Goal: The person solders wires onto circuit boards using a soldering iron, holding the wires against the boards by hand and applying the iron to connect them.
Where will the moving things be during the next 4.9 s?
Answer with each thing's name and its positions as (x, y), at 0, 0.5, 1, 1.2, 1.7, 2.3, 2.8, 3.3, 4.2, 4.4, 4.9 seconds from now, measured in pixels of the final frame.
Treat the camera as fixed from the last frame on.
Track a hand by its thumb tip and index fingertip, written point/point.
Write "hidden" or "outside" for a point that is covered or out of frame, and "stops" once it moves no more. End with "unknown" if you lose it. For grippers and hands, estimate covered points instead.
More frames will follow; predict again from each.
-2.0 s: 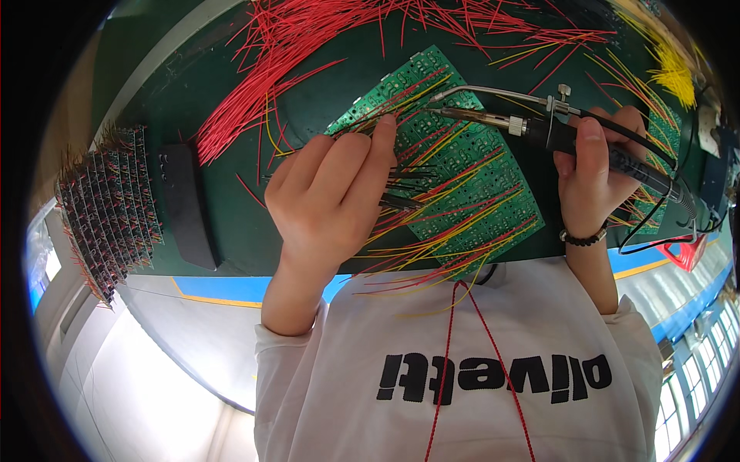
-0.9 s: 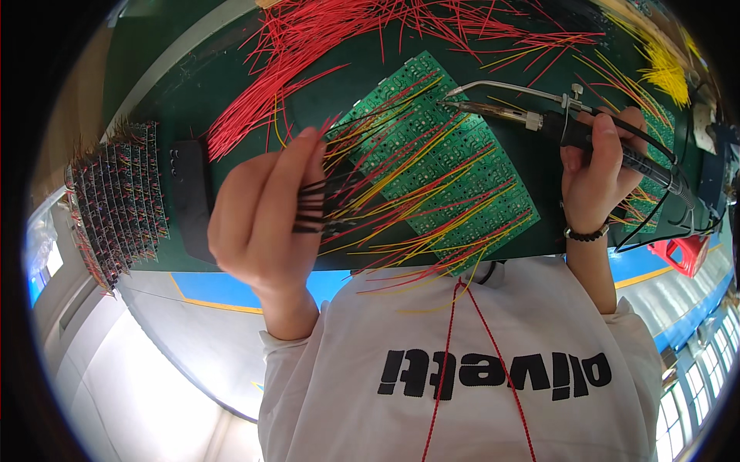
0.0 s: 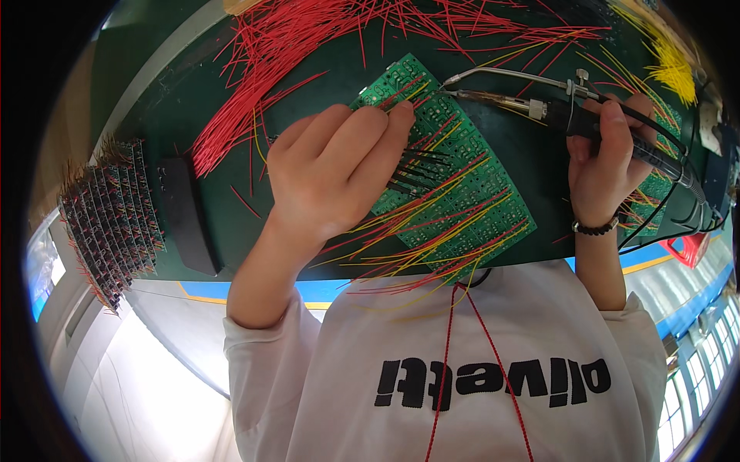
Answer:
soldering iron with solder feed tube: (569, 118) (561, 119) (564, 120) (559, 119) (570, 118) (574, 158) (527, 191) (522, 187) (516, 189) (547, 183) (513, 190)
bundle of black wires: (410, 171) (412, 173) (414, 171) (413, 171) (411, 168) (339, 281) (368, 270) (376, 261) (372, 258) (371, 257) hidden
left hand: (381, 135)/(401, 112) (379, 139)/(399, 116) (378, 143)/(399, 118) (379, 143)/(400, 117) (376, 137)/(394, 114) (345, 224)/(328, 227) (363, 213)/(352, 209) (366, 207)/(359, 206) unknown
right hand: (601, 99)/(604, 123) (594, 99)/(596, 120) (595, 103)/(601, 124) (590, 99)/(596, 120) (604, 98)/(608, 117) (615, 141)/(614, 157) (562, 173)/(568, 172) (554, 166)/(563, 172) (548, 174)/(560, 177) (574, 169)/(585, 178) (540, 176)/(561, 187)

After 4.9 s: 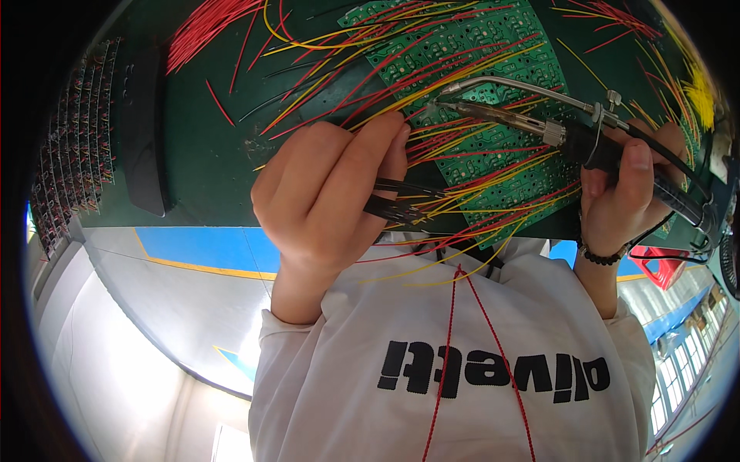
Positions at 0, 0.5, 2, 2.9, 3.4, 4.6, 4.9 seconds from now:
soldering iron with solder feed tube: (587, 144) (585, 148) (585, 140) (593, 145) (610, 158) (606, 152) (596, 149)
bundle of black wires: hidden hidden (388, 198) (375, 187) (381, 185) (389, 200) (397, 195)
right hand: (628, 131)/(635, 154) (624, 129)/(635, 156) (631, 121)/(632, 148) (641, 127)/(639, 152) (658, 142)/(649, 166) (652, 139)/(639, 144) (637, 139)/(633, 142)

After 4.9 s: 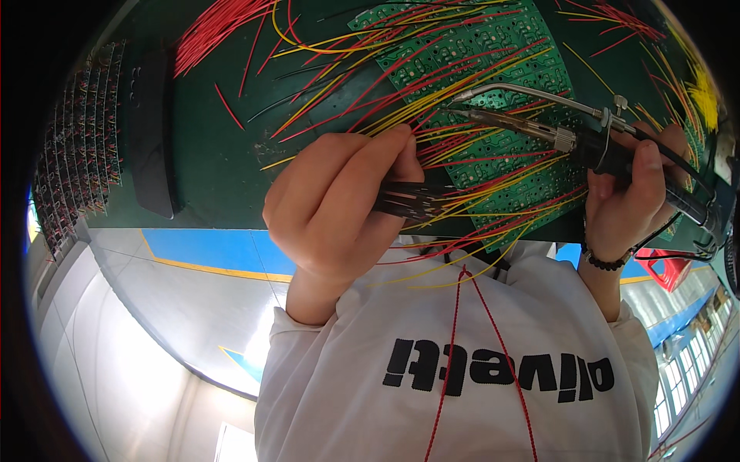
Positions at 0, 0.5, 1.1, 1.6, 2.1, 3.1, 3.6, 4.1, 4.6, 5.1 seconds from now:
soldering iron with solder feed tube: (595, 150) (592, 148) (608, 153) (616, 163) (612, 164) (618, 165) (619, 165) (616, 166) (615, 162) (613, 159)
bundle of black wires: (397, 199) (399, 198) (392, 196) (352, 167) (344, 154) (312, 58) (292, 199) (376, 257) (390, 331) (398, 343)
left hand: (399, 143)/(393, 133) (397, 145)/(393, 132) (398, 145)/(390, 132) (375, 144)/(365, 118) (375, 147)/(372, 120) (337, 51)/(338, 23) (304, 137)/(281, 125) (372, 169)/(354, 194) (385, 226)/(372, 291) (390, 246)/(386, 310)
right hand: (636, 139)/(633, 143) (640, 130)/(636, 147) (660, 143)/(641, 128) (665, 155)/(656, 156) (663, 151)/(653, 158) (667, 157)/(657, 158) (669, 152)/(658, 155) (668, 157)/(658, 159) (664, 157)/(652, 152) (623, 153)/(661, 142)

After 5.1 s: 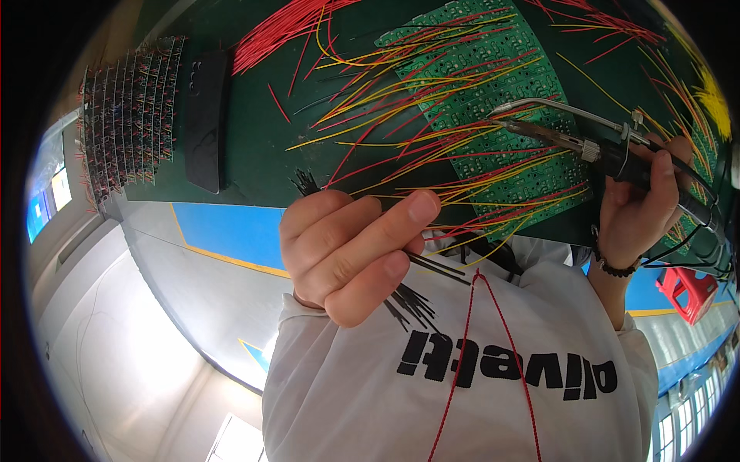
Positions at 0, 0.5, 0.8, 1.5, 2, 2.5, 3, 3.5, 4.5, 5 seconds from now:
soldering iron with solder feed tube: (615, 161) (612, 161) (615, 161) (617, 155) (621, 156) (605, 147) (605, 155) (599, 150) (600, 147) (593, 144)
bundle of black wires: (399, 296) (411, 297) (400, 263) (398, 187) (389, 164) (417, 174) (417, 183) (425, 181) stops
left hand: (403, 218)/(389, 255) (406, 212)/(391, 268) (428, 188)/(406, 198) (402, 132)/(395, 123) (400, 141)/(392, 126) (410, 133)/(406, 119) (411, 138)/(406, 112) (404, 161)/(416, 108) (416, 139)/(414, 112) (416, 127)/(415, 112)
right hand: (626, 156)/(659, 139) (657, 152)/(651, 148) (662, 156)/(654, 155) (662, 145)/(656, 158) (667, 137)/(658, 155) (639, 127)/(644, 138) (643, 136)/(648, 159) (634, 131)/(644, 152) (637, 134)/(639, 152) (629, 127)/(636, 148)

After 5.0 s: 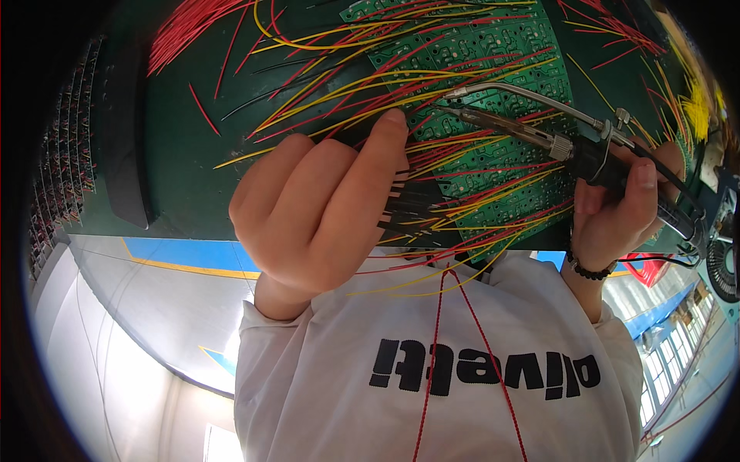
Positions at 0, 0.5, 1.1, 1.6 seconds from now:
soldering iron with solder feed tube: (592, 161) (599, 163) (597, 162) (607, 169)
bundle of black wires: (402, 206) (402, 201) (380, 188) (201, 230)
left hand: (378, 132)/(382, 116) (382, 131)/(381, 116) (370, 134)/(367, 114) (238, 157)/(217, 155)
right hand: (639, 153)/(637, 169) (651, 157)/(642, 172) (647, 155)/(637, 162) (657, 159)/(644, 169)

